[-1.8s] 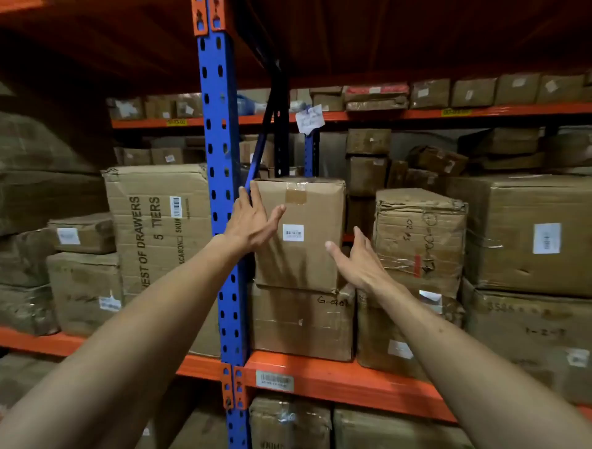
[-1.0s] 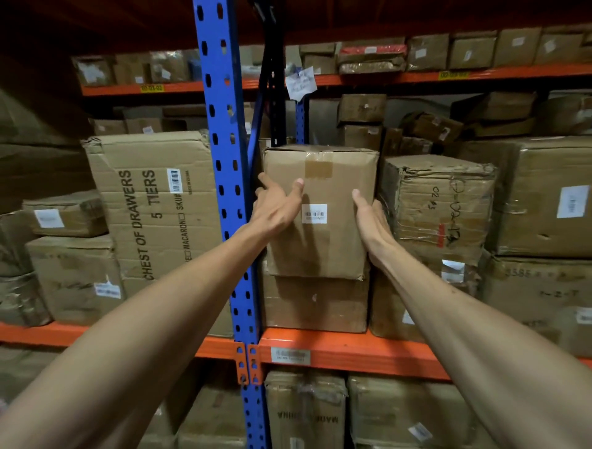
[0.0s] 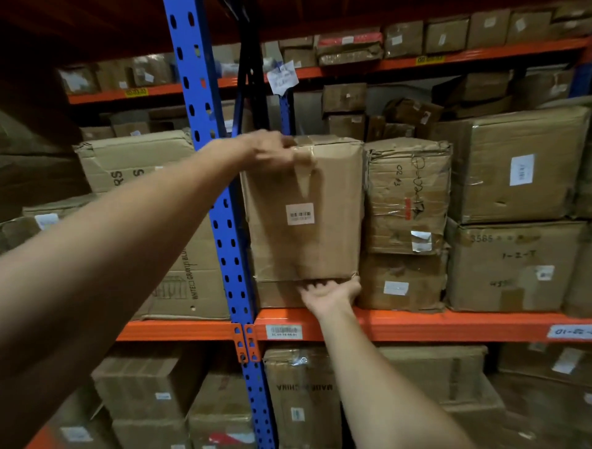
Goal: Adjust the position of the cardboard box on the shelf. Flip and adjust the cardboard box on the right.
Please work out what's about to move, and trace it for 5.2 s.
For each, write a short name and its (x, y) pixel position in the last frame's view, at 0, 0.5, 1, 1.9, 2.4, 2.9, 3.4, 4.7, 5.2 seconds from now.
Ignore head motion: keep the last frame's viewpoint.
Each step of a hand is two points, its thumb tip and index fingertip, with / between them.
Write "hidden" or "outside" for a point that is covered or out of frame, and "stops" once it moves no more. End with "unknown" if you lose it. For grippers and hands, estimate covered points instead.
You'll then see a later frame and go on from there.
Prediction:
plain taped cardboard box with barcode label: (303, 211) (300, 187) (306, 188) (308, 216) (305, 189) (288, 199) (293, 197) (273, 189) (273, 189)
worn cardboard box with red mark: (407, 197) (407, 197) (407, 197) (407, 197) (407, 197) (407, 197) (407, 197) (407, 197) (428, 196)
left hand: (317, 161)/(292, 139) (296, 160)/(284, 140) (270, 188)/(263, 192) (332, 154)/(308, 159) (302, 168)/(293, 136) (266, 197)/(251, 188) (268, 187)/(266, 133) (343, 174)/(326, 125) (447, 166)/(425, 129)
right hand: (352, 271)/(323, 277) (368, 210)/(341, 207) (372, 138)/(361, 159) (371, 265)/(341, 279) (378, 188)/(349, 186) (310, 136)/(315, 155) (291, 180)/(328, 159) (367, 124)/(390, 105) (461, 165)/(455, 192)

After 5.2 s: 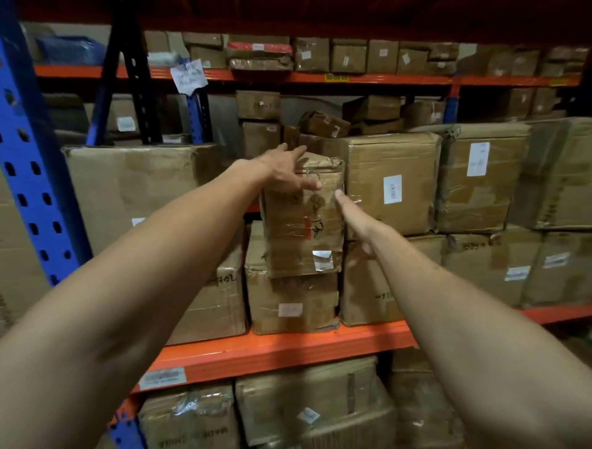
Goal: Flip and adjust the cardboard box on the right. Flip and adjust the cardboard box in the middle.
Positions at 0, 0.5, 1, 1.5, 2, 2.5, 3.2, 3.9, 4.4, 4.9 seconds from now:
worn cardboard box with red mark: (302, 218) (303, 217) (283, 201) (271, 225) (269, 224) (265, 212) stops
brown cardboard box with white label: (388, 185) (388, 185) (388, 185) (388, 185) (388, 185) (388, 185) (392, 189) (364, 187) stops
left hand: (322, 185)/(305, 144) (316, 194)/(296, 161) (252, 179)/(253, 174) (227, 213)/(240, 181) (224, 219)/(232, 196) (279, 194)/(273, 147) (388, 155)/(364, 131) (344, 148)/(332, 136) (345, 127)/(312, 155) (352, 129)/(333, 150)
right hand: (336, 184)/(338, 209) (334, 217)/(315, 245) (312, 195)/(328, 206) (283, 218)/(318, 194) (281, 225)/(306, 193) (335, 197)/(363, 171) (416, 213)/(441, 193) (396, 206)/(408, 196) (381, 198)/(402, 184) (381, 203)/(402, 184)

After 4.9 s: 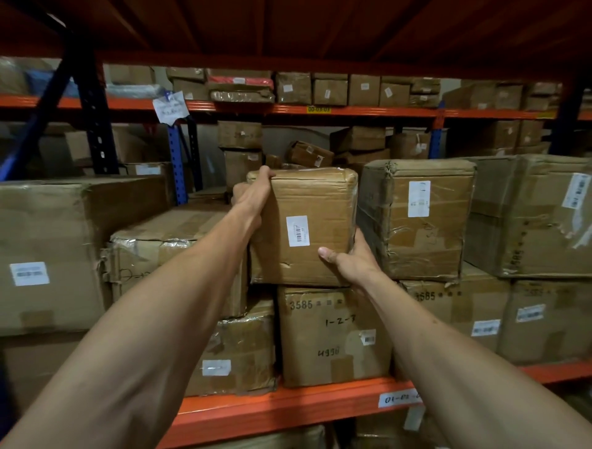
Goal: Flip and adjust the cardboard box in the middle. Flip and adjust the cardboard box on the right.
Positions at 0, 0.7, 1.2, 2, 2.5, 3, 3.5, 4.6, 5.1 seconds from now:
brown cardboard box with white label: (302, 228) (315, 217) (317, 207) (316, 238) (308, 234) stops
narrow taped cardboard box with white label: (418, 218) (418, 218) (418, 218) (418, 218) (418, 218) (418, 218) (418, 218) (418, 218) (431, 221)
left hand: (273, 165)/(265, 187) (307, 135)/(287, 149) (352, 132)/(333, 130) (333, 188)/(322, 183) (288, 215)/(270, 189) (293, 214)/(263, 187) (290, 212)/(259, 187) (386, 190)/(362, 150) (441, 176)/(403, 142)
right hand: (314, 246)/(346, 224) (324, 243)/(348, 231) (290, 231)/(309, 240) (357, 241)/(371, 254) (333, 267)/(351, 249) (326, 263)/(348, 245) (328, 265)/(351, 246) (440, 190)/(439, 182) (456, 211)/(467, 193)

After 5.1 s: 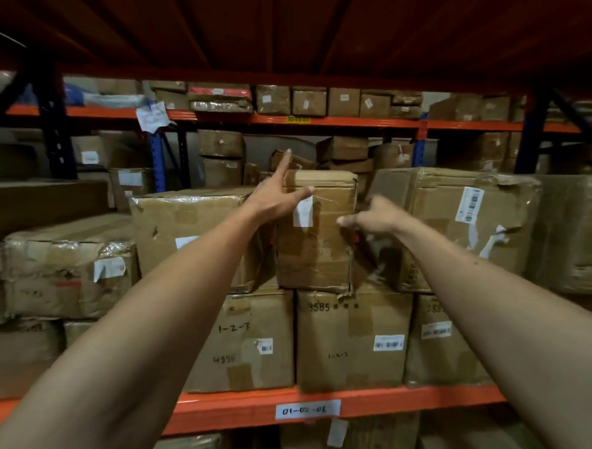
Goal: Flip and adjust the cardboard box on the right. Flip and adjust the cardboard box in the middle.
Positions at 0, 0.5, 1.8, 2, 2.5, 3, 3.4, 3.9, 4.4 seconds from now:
narrow taped cardboard box with white label: (316, 231) (315, 232) (321, 232) (332, 223) (355, 254) (314, 254) (310, 247) (329, 239) (329, 239)
cardboard box with torn labels: (467, 222) (467, 222) (467, 222) (467, 222) (467, 222) (467, 222) (467, 222) (467, 222) (441, 234)
left hand: (315, 186)/(288, 153) (313, 220)/(284, 233) (294, 248)/(283, 248) (292, 230)/(274, 229) (322, 212)/(306, 195) (270, 239)/(284, 208) (272, 238)/(284, 213) (373, 241)/(365, 188) (437, 215)/(429, 159)
right hand: (337, 222)/(362, 205) (317, 189)/(353, 143) (332, 185)/(352, 170) (359, 177)/(380, 169) (401, 258)/(404, 263) (349, 255)/(356, 259) (347, 251)/(353, 260) (415, 226)/(422, 224) (505, 246)/(528, 240)

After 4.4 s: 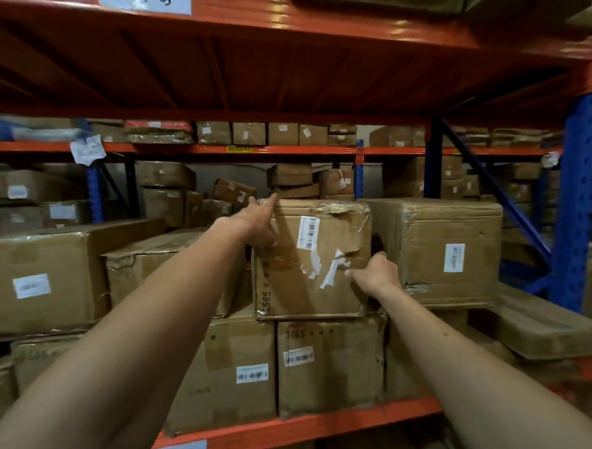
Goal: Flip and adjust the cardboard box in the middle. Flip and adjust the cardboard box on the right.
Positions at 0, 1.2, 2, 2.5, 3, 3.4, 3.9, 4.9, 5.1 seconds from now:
cardboard box with torn labels: (312, 259) (311, 258) (313, 257) (311, 249) (312, 246) (336, 269) (293, 263) (283, 262) (289, 257)
left hand: (276, 243)/(273, 191) (267, 192)/(267, 198) (299, 311)/(272, 300) (244, 259)/(268, 264) (218, 250)/(228, 255) (267, 186)/(252, 195) (282, 221)/(255, 204) (286, 242)/(266, 180) (324, 245)/(304, 181)
right hand: (344, 269)/(372, 262) (338, 280)/(354, 288) (315, 213)/(335, 198) (320, 200)/(339, 195) (358, 187)/(371, 196) (396, 271)/(390, 281) (325, 288)/(336, 284) (321, 262)/(339, 258) (351, 223)/(362, 216)

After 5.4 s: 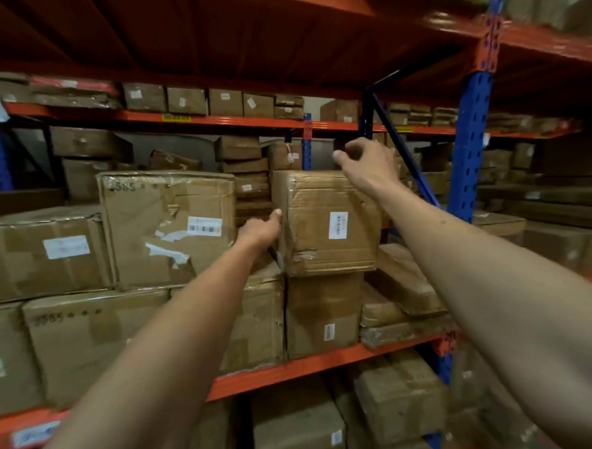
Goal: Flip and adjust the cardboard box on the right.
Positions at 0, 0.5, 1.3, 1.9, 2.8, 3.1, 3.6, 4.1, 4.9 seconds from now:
creased cardboard box with barcode label: (328, 222) (337, 223) (329, 237) (335, 187) (289, 229) (284, 224) (284, 224) (273, 221) (273, 221)
flat taped cardboard box: (407, 278) (407, 278) (407, 278) (407, 278) (407, 278) (407, 278) (407, 278) (407, 278) (428, 273)
left hand: (280, 211)/(265, 231) (288, 243)/(305, 246) (266, 264)/(289, 256) (291, 131)/(304, 139) (285, 205)/(262, 184) (277, 208)/(256, 180) (282, 209)/(258, 174) (361, 222)/(355, 195) (425, 284)/(411, 296)
right hand: (335, 149)/(348, 143) (356, 174)/(369, 194) (344, 168)/(366, 176) (391, 183)/(372, 193) (323, 224)/(330, 216) (318, 217)/(326, 213) (318, 217)/(326, 217) (393, 224)/(393, 225) (453, 276)/(455, 284)

